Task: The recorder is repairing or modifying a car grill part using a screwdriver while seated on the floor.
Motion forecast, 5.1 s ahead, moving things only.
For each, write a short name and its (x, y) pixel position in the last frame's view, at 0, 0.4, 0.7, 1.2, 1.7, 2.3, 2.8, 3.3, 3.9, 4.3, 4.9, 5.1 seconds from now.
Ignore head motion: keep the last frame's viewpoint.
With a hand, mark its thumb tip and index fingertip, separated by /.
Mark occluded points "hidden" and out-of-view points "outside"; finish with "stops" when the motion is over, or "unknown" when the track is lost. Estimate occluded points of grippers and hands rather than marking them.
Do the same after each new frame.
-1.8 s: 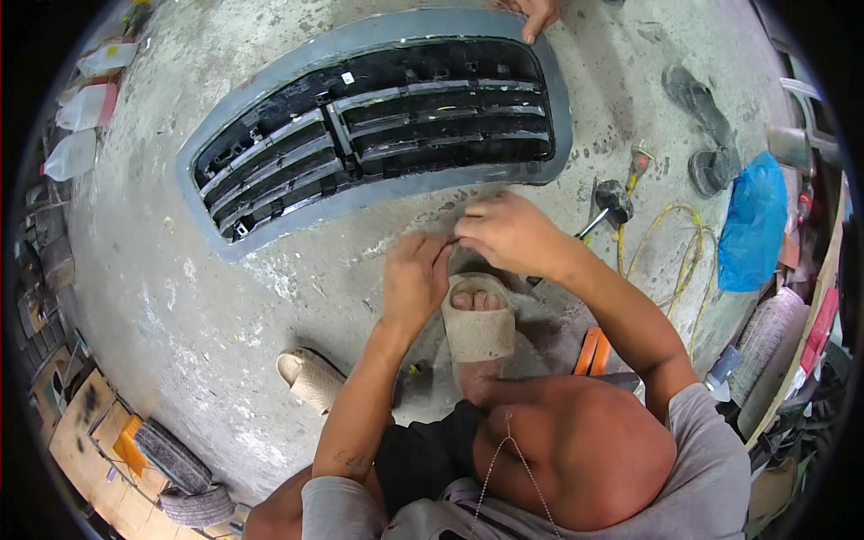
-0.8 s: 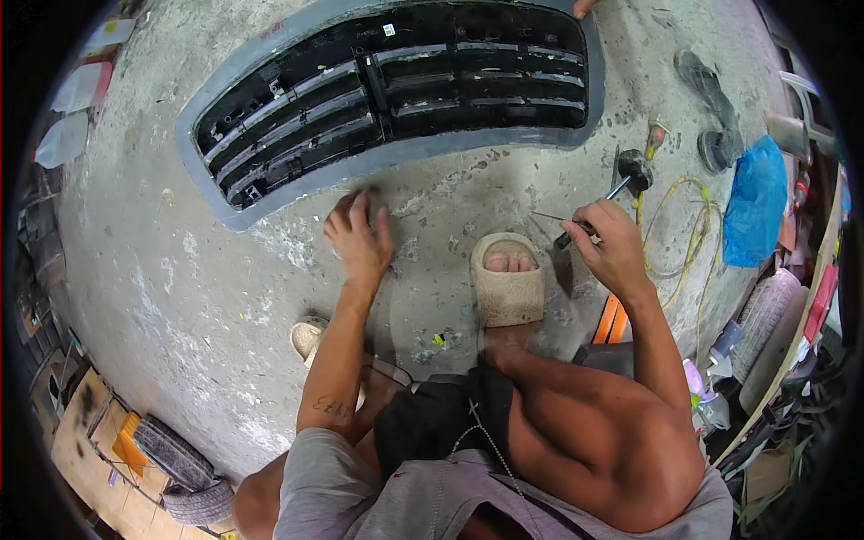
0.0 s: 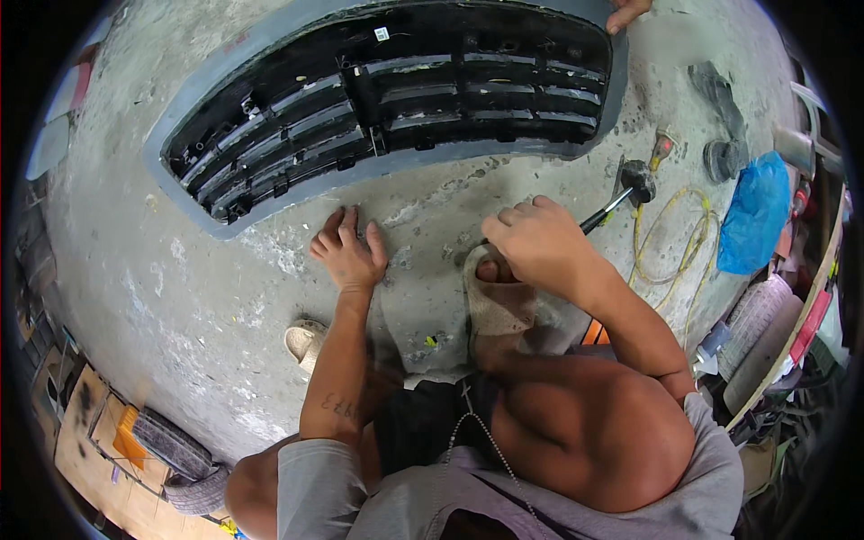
right hand: (511, 251)/(506, 238) (506, 238)/(505, 229) (510, 241)/(509, 230) (515, 246)/(518, 236) (502, 258)/(494, 247) (496, 242)/(492, 233) (492, 242)/(494, 236) (493, 243)/(497, 238) (493, 241)/(493, 232) (482, 273)/(474, 265) (475, 286)/(466, 276) (476, 285)/(466, 276)

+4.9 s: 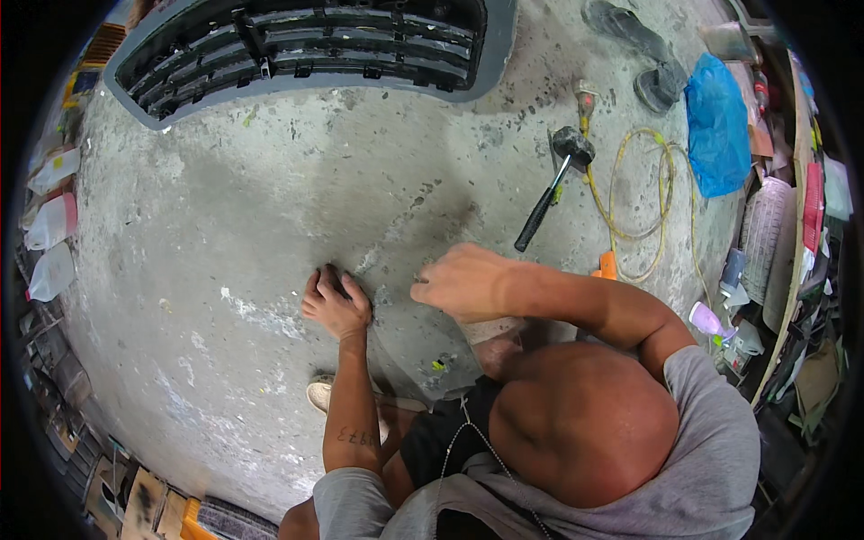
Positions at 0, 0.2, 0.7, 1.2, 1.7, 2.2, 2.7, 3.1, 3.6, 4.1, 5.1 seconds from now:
black-handled screwdriver: hidden hidden hidden hidden hidden (431, 351) (453, 335) (457, 336) (459, 336) (462, 323) hidden
right hand: (444, 300)/(434, 294) (444, 299)/(434, 295) (441, 313)/(426, 312) (454, 335)/(458, 328) (451, 354)/(446, 353) (440, 349)/(426, 353) (451, 327)/(441, 330) (452, 332)/(451, 330) (457, 329)/(457, 328) (465, 319)/(450, 321) (451, 317)/(438, 321)

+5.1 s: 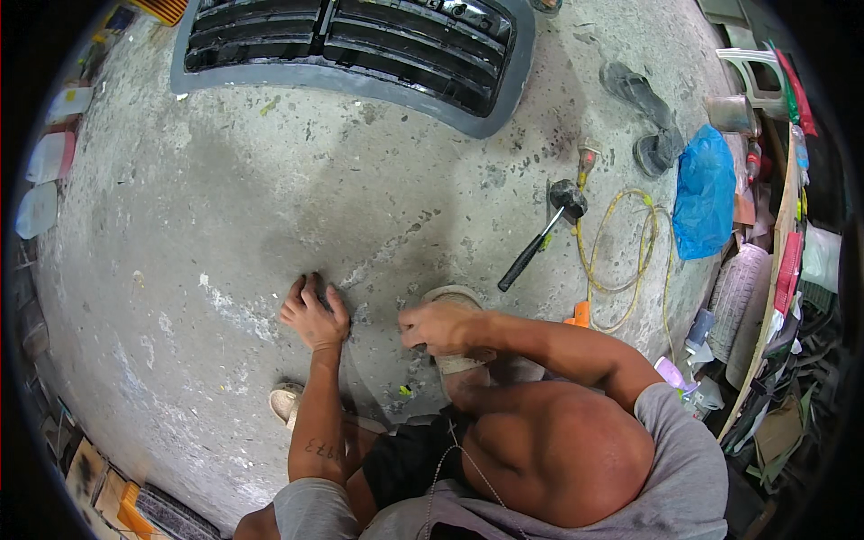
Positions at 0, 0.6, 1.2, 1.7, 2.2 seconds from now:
black-handled screwdriver: hidden (427, 366) (428, 363) (419, 358) (509, 285)
small dark hand tool: (321, 290) (323, 293) (325, 289) (304, 287) (265, 374)
left hand: (329, 287)/(311, 276) (330, 287)/(311, 274) (332, 286)/(315, 273) (315, 287)/(295, 276) (277, 376)/(274, 380)
right hand: (427, 345)/(413, 347) (419, 355)/(418, 352) (421, 355)/(412, 355) (405, 342)/(398, 337) (511, 302)/(507, 294)

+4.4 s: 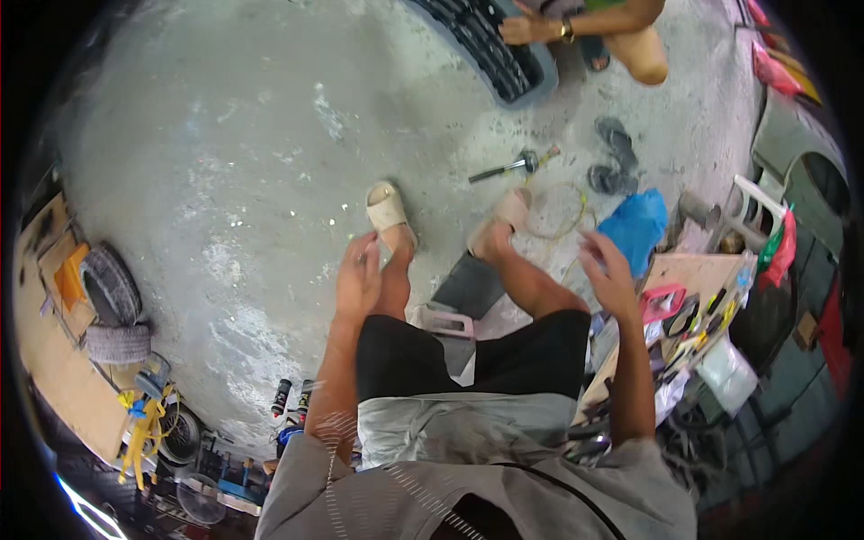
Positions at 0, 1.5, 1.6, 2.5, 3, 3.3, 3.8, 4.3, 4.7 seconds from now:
small dark hand tool: hidden (479, 127) (481, 125) (216, 111) (197, 101) (329, 111) (354, 133) (431, 140) (419, 152)
dark grey seat pad: (468, 286) (456, 281) (450, 274) hidden hidden hidden hidden hidden hidden
left hand: (373, 244)/(375, 234) (488, 136)/(480, 131) (488, 139)/(481, 133) (217, 111)/(215, 107) (207, 99)/(204, 93) (343, 114)/(336, 102) (368, 138)/(351, 131) (437, 150)/(426, 137) (424, 158)/(414, 152)
right hand: (589, 257)/(590, 237) (463, 289)/(486, 298) (464, 289)/(484, 293) (574, 205)/(572, 197) (634, 137)/(640, 127) (601, 239)/(606, 228) (560, 177)/(559, 164) (545, 183)/(546, 175) (544, 184)/(543, 177)

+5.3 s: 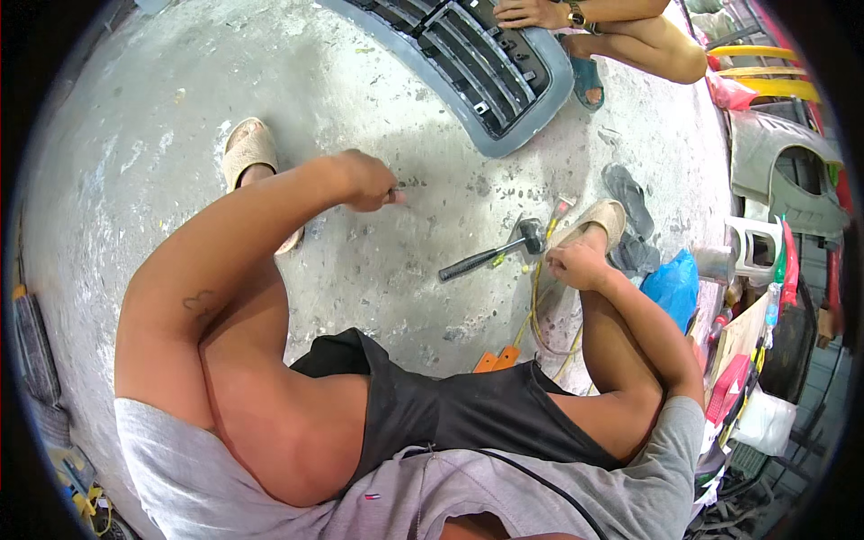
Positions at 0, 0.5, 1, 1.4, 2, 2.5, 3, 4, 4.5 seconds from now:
small dark hand tool: (393, 194) (364, 192) (372, 197) (374, 194) (371, 193) (340, 202) (304, 206) (323, 198) (320, 199)
left hand: (399, 200)/(373, 196) (369, 197)/(347, 196) (377, 204)/(350, 203) (377, 205)/(352, 201) (367, 205)/(348, 201) (340, 214)/(325, 208) (311, 205)/(299, 202) (324, 205)/(320, 200) (321, 207)/(318, 201)

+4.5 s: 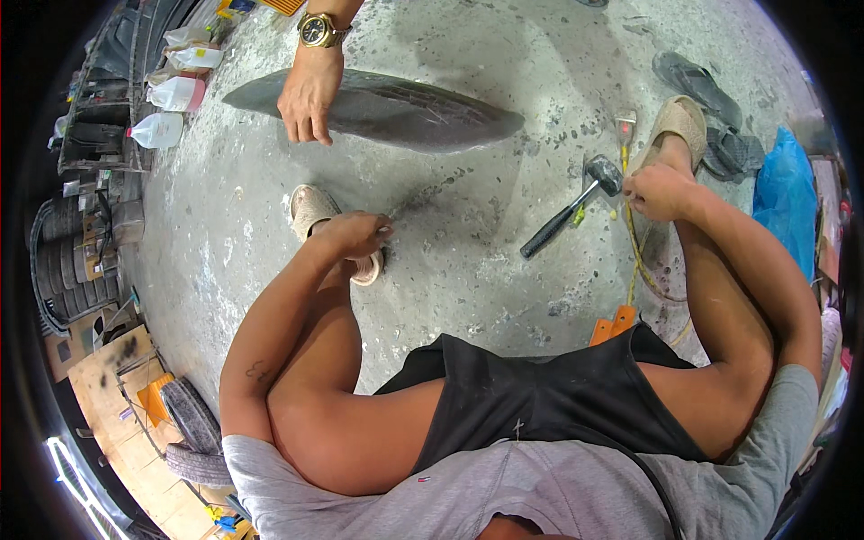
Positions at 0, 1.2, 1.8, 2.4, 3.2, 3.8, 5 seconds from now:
small dark hand tool: (386, 225) (392, 229) (393, 229) (394, 228) (394, 226) (394, 225) (480, 178)
left hand: (387, 233)/(387, 227) (393, 235)/(390, 228) (394, 237)/(392, 229) (397, 235)/(391, 232) (397, 234)/(391, 232) (398, 234)/(390, 232) (515, 206)/(526, 201)
right hand: (637, 205)/(632, 196) (639, 202)/(635, 195) (638, 204)/(635, 196) (640, 203)/(634, 194) (640, 203)/(635, 194) (640, 203)/(637, 195) (502, 233)/(479, 224)

